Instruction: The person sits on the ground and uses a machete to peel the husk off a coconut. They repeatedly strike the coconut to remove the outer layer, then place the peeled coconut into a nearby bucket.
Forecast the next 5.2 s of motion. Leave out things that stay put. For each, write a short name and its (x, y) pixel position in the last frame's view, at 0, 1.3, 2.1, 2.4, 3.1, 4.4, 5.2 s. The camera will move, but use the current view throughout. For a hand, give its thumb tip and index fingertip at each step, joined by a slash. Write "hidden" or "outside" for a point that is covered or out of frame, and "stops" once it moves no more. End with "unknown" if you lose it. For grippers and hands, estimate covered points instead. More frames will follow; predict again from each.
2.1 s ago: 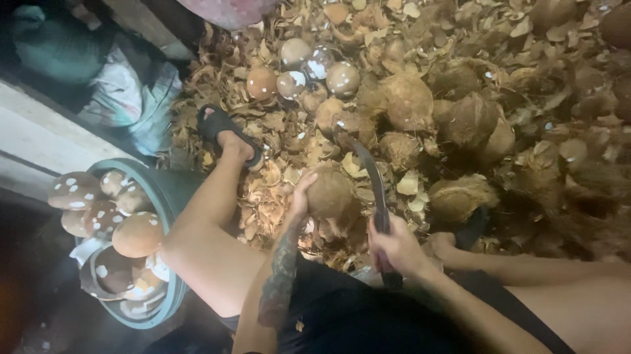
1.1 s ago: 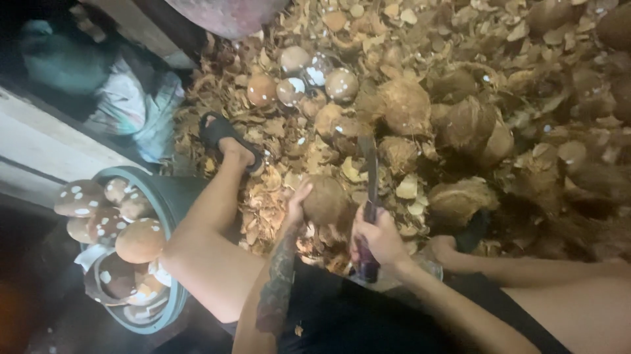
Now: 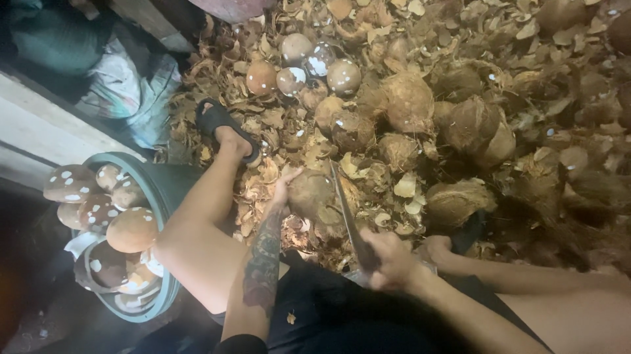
curved machete with dark handle: (353, 228) (369, 221) (360, 224) (364, 222) (363, 222) (379, 217) (386, 222)
brown coconut: (312, 194) (325, 191) (321, 191) (318, 192) (321, 192) (317, 171) (325, 165)
left hand: (304, 171)/(306, 171) (329, 194)/(311, 161) (324, 201)/(305, 166) (309, 179)/(306, 175) (309, 172)/(292, 176) (306, 167)/(295, 160) (341, 192)/(332, 151)
right hand: (358, 281)/(357, 249) (359, 253)/(364, 243) (355, 258)/(358, 251) (360, 259)/(364, 259) (355, 256)/(363, 255) (393, 258)/(384, 255) (389, 258)/(389, 254)

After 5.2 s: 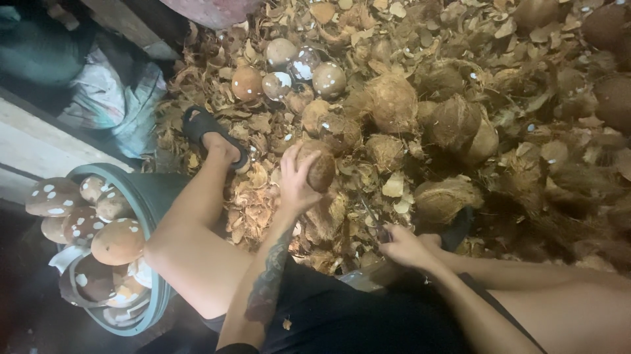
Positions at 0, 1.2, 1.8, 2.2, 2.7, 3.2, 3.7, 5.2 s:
curved machete with dark handle: (376, 220) (378, 217) (377, 215) (373, 214) (352, 218) (381, 210) (364, 218) (347, 219)
brown coconut: (313, 166) (296, 158) (309, 168) (313, 186) (311, 188) (312, 191) (313, 194) (309, 189)
left hand: (330, 192)/(319, 152) (305, 175)/(311, 158) (331, 195)/(315, 154) (310, 185)/(308, 159) (295, 180)/(298, 166) (304, 175)/(296, 169) (309, 177)/(307, 164) (308, 178)/(298, 165)
right hand: (380, 256)/(380, 252) (382, 249)/(378, 245) (379, 248)/(377, 243) (369, 257)/(369, 243) (364, 231)/(356, 246) (354, 271)/(355, 260) (356, 248)/(360, 244) (347, 260)/(353, 254)

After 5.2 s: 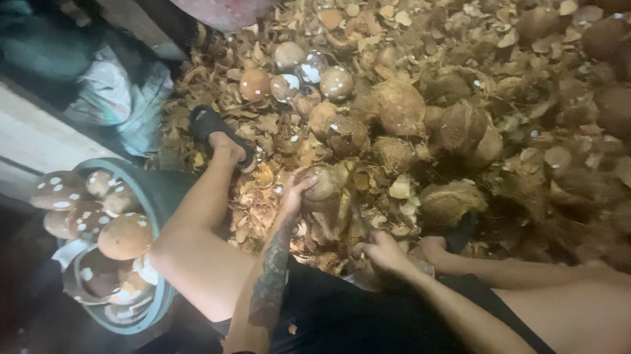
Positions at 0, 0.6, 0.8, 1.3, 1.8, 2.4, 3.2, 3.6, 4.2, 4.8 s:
curved machete with dark handle: (359, 218) (488, 268) (360, 220) (417, 200) (364, 228) (353, 221) (455, 282) (357, 218) (369, 227) (358, 222)
left hand: (321, 177)/(311, 165) (327, 177)/(318, 169) (318, 178)/(311, 170) (316, 181)/(306, 168) (318, 181)/(308, 169) (309, 178)/(302, 174) (304, 178)/(303, 174) (305, 184)/(302, 174) (311, 182)/(310, 174) (316, 184)/(308, 170)
right hand: (359, 259)/(364, 254) (380, 268)/(387, 266) (365, 257)/(369, 260) (380, 260)/(385, 262) (361, 262)/(368, 265) (357, 251)/(361, 248) (372, 261)/(376, 262) (359, 264)/(357, 257) (361, 267)/(367, 260) (357, 254)/(362, 254)

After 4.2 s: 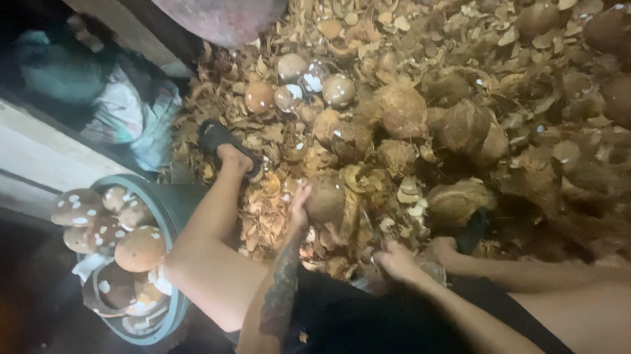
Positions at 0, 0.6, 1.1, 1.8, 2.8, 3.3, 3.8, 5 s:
curved machete with dark handle: (373, 228) (361, 223) (345, 226) hidden (370, 222) (518, 314) (362, 216) (370, 229)
left hand: (313, 186)/(312, 178) (318, 187)/(310, 174) (312, 184)/(307, 175) (317, 186)/(324, 173) (318, 186)/(310, 175) (307, 179)/(314, 182) (308, 176)/(301, 180) (312, 182)/(312, 178)
right hand: (366, 269)/(372, 261) (361, 255)/(366, 255) (343, 260)/(348, 261) (356, 272)/(360, 268) (360, 260)/(367, 264) (360, 292)/(356, 270) (362, 260)/(360, 254) (369, 260)/(380, 264)

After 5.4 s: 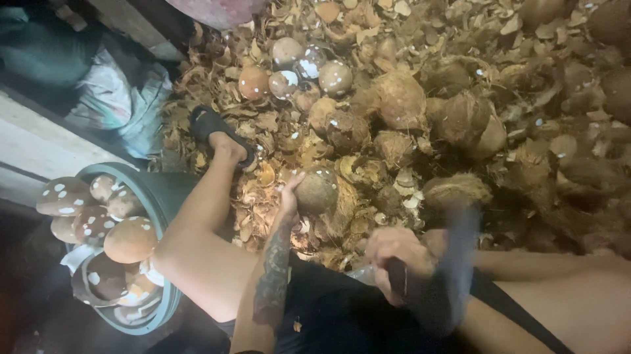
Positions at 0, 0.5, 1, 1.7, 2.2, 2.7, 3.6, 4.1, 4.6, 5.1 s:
curved machete with dark handle: (444, 280) (377, 208) (353, 227) (355, 221) (372, 221) (452, 308) (397, 206) (361, 224) (367, 216) (436, 302)
left hand: (304, 176)/(305, 174) (304, 177)/(307, 179) (304, 181)/(302, 181) (316, 182)/(314, 165) (310, 186)/(313, 168) (306, 178)/(309, 170) stops
right hand: (378, 280)/(379, 265) (369, 249)/(369, 247) (354, 262)/(359, 260) (357, 256)/(362, 255) (368, 252)/(368, 245) (377, 293)/(381, 281) (364, 272)/(370, 262) (358, 261)/(361, 259) (362, 252)/(364, 250) (364, 272)/(372, 269)

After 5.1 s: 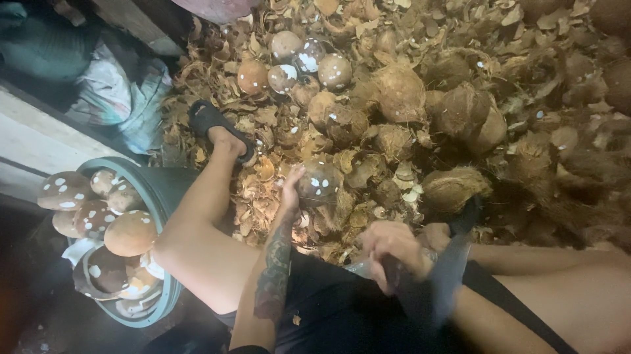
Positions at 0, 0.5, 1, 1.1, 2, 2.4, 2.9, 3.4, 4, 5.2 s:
curved machete with dark handle: (436, 290) (358, 204) (359, 220) (368, 213) (359, 208) (453, 230) (362, 216) (364, 215) (368, 213) (351, 214)
left hand: (303, 170)/(301, 165) (309, 166)/(308, 165) (314, 166)/(317, 164) (314, 166)/(317, 164) (302, 168)/(306, 169) (308, 174)/(303, 172) (309, 174)/(305, 161) (303, 180)/(299, 169) (308, 188)/(312, 165) (318, 188)/(304, 161)
right hand: (365, 261)/(373, 258) (363, 246)/(363, 243) (357, 247)/(362, 243) (359, 244)/(365, 244) (350, 223)/(355, 222) (371, 248)/(374, 239) (360, 246)/(358, 244) (350, 248)/(353, 246) (358, 260)/(365, 256) (359, 235)/(358, 245)

